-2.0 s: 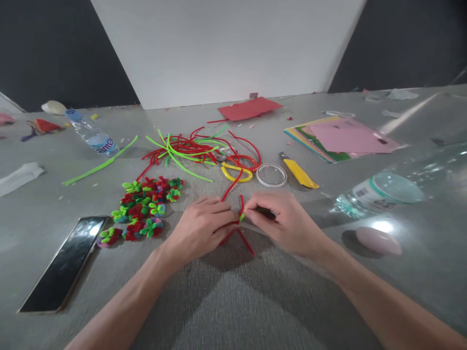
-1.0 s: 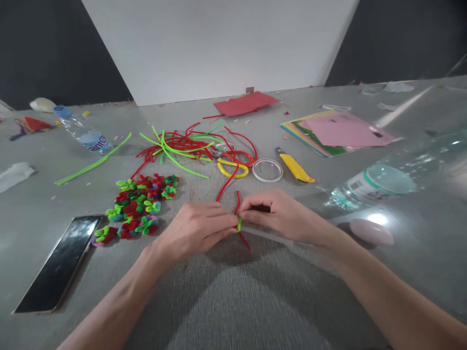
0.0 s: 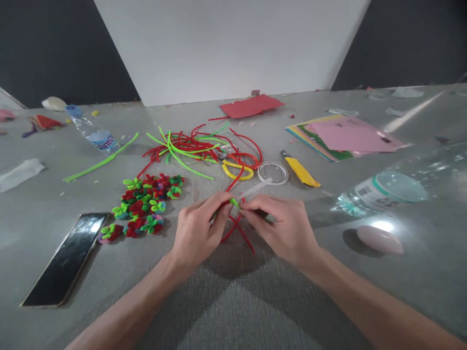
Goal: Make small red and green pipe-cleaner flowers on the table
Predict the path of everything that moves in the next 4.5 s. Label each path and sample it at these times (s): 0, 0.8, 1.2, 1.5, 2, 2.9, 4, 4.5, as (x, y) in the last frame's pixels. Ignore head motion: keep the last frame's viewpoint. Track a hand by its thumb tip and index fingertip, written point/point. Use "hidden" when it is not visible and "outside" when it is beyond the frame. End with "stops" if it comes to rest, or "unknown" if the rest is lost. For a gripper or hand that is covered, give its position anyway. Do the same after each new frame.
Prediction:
white stick wrapped with red and green pipe cleaners: (235, 203) (241, 223) (238, 214) (233, 206) (238, 211) (235, 206) (238, 214) (238, 210)
left hand: (228, 207)/(235, 204) (235, 224)/(235, 228) (229, 218)/(235, 216) (224, 209)/(233, 203) (234, 213)/(240, 215) (224, 210)/(237, 201) (226, 217)/(232, 220) (225, 212)/(233, 213)
right hand: (244, 209)/(240, 215) (243, 218)/(246, 227) (246, 211)/(242, 220) (245, 210)/(238, 216) (243, 209)/(242, 215) (249, 210)/(244, 213) (247, 216)/(248, 225) (245, 213)/(247, 221)

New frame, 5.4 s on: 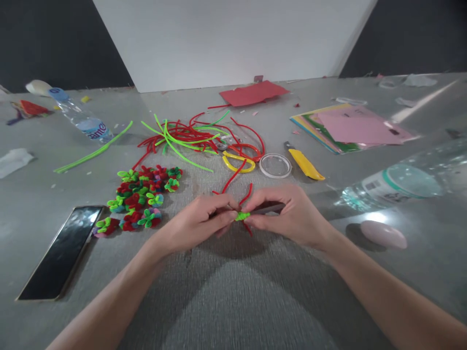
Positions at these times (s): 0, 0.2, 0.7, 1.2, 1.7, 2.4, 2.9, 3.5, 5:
white stick wrapped with red and green pipe cleaners: (241, 216) (238, 209) (241, 209) (240, 205) (239, 205) (243, 202) (230, 176) (233, 178) (240, 185)
left hand: (237, 214)/(235, 223) (233, 213)/(235, 212) (236, 211)/(232, 216) (233, 207)/(232, 215) (234, 211)/(233, 206) (230, 207)/(221, 211) (217, 189)/(210, 201) (220, 191)/(213, 203) (224, 196)/(216, 212)
right hand: (244, 221)/(244, 217) (243, 212)/(247, 213) (243, 212)/(244, 215) (244, 208)/(246, 206) (244, 208)/(247, 207) (251, 204)/(257, 204) (261, 192)/(254, 179) (251, 201)/(256, 192) (253, 202)/(251, 188)

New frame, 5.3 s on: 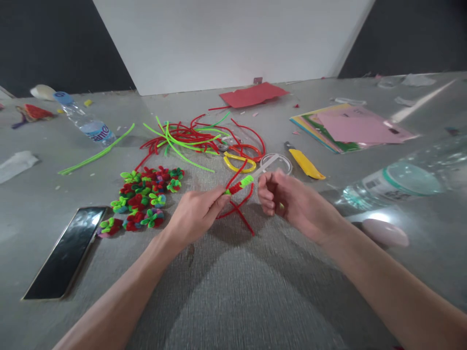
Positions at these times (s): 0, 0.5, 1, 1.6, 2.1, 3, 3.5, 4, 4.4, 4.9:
white stick wrapped with red and green pipe cleaners: (242, 185) (249, 190) (250, 192) (246, 204) (248, 209) (248, 209) (255, 191) (255, 191) (254, 185) (253, 185)
left hand: (226, 196)/(218, 212) (232, 201)/(230, 198) (234, 201)/(228, 208) (240, 211)/(232, 226) (242, 216)/(243, 226) (235, 218)/(241, 223) (232, 199)/(236, 199) (232, 201)/(235, 196) (228, 197)/(231, 192) (228, 194)/(229, 192)
right hand: (267, 176)/(262, 189) (258, 183)/(257, 184) (257, 185)/(259, 185) (248, 208)/(245, 202) (246, 214)/(247, 212) (241, 218)/(248, 214) (255, 195)/(256, 189) (251, 193)/(253, 190) (259, 186)/(259, 178) (259, 184)/(262, 182)

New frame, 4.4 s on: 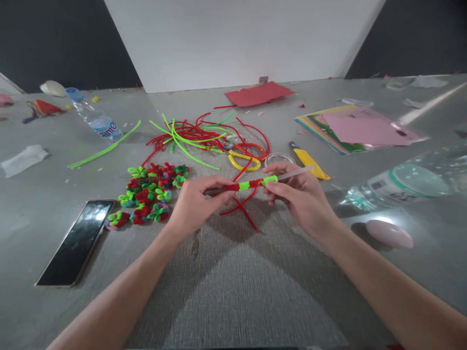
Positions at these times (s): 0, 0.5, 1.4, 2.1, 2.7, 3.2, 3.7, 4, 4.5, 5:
white stick wrapped with red and green pipe cleaners: (259, 183) (259, 183) (253, 190) (250, 197) (251, 198) (250, 200) (254, 192) (254, 196) (260, 198) (260, 196)
left hand: (234, 194)/(236, 190) (233, 191)/(234, 189) (236, 196)/(238, 197) (239, 200)/(240, 208) (240, 204)/(244, 209) (240, 205)/(241, 209) (238, 194)/(240, 206) (241, 199)/(240, 203) (244, 203)/(243, 214) (241, 204)/(240, 207)
right hand: (264, 184)/(264, 176) (265, 182)/(267, 180) (256, 189)/(260, 187) (249, 198)/(252, 196) (249, 201)/(253, 199) (249, 200)/(255, 200) (256, 191)/(259, 189) (248, 202)/(250, 194) (246, 206)/(249, 202) (245, 204)/(250, 198)

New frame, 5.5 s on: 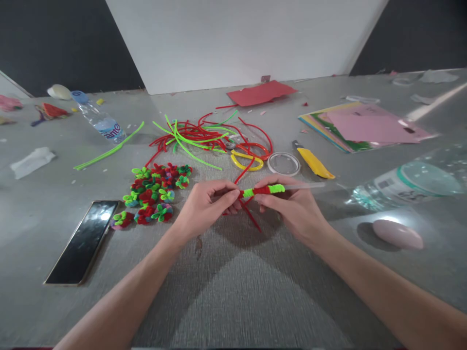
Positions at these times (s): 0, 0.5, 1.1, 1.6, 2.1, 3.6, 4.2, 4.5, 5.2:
white stick wrapped with red and green pipe cleaners: (266, 191) (267, 192) (260, 182) (264, 181) (281, 195) (280, 196) (279, 194) (279, 196) (278, 204)
left hand: (240, 193)/(243, 202) (241, 197)/(244, 193) (234, 189)/(234, 181) (234, 188)/(236, 184) (246, 198)/(247, 194) (244, 203)/(247, 207) (248, 203)/(246, 203) (247, 202)/(246, 204) (251, 207)/(244, 226)
right hand: (253, 196)/(256, 189) (251, 199)/(252, 188) (269, 179)/(268, 178) (263, 190)/(264, 179) (256, 199)/(259, 195) (254, 200)/(259, 199) (254, 199)/(259, 196) (253, 199)/(257, 197) (256, 212)/(254, 211)

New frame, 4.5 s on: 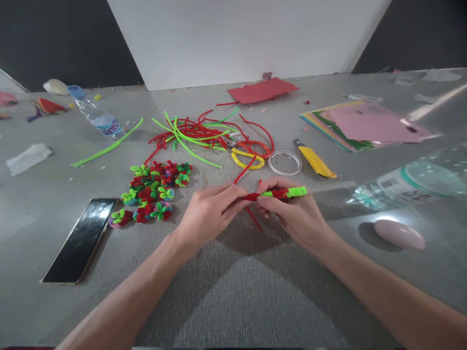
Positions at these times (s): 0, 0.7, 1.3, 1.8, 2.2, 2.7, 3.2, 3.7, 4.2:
white stick wrapped with red and green pipe cleaners: (281, 194) (279, 203) (284, 199) (285, 204) (285, 201) (276, 194) (271, 196) (273, 200) (265, 191)
left hand: (248, 201)/(247, 203) (252, 206)/(244, 225) (250, 205)/(247, 209) (257, 207)/(241, 226) (253, 203)/(244, 218) (245, 201)/(249, 193) (246, 202)/(250, 203) (251, 203)/(250, 213) (244, 197)/(245, 204)
right hand: (254, 198)/(258, 196) (257, 211)/(256, 211) (252, 202)/(256, 201) (257, 210)/(256, 211) (255, 206)/(255, 203) (259, 194)/(259, 192) (254, 201)/(257, 197) (255, 205)/(259, 204) (259, 193)/(260, 193)

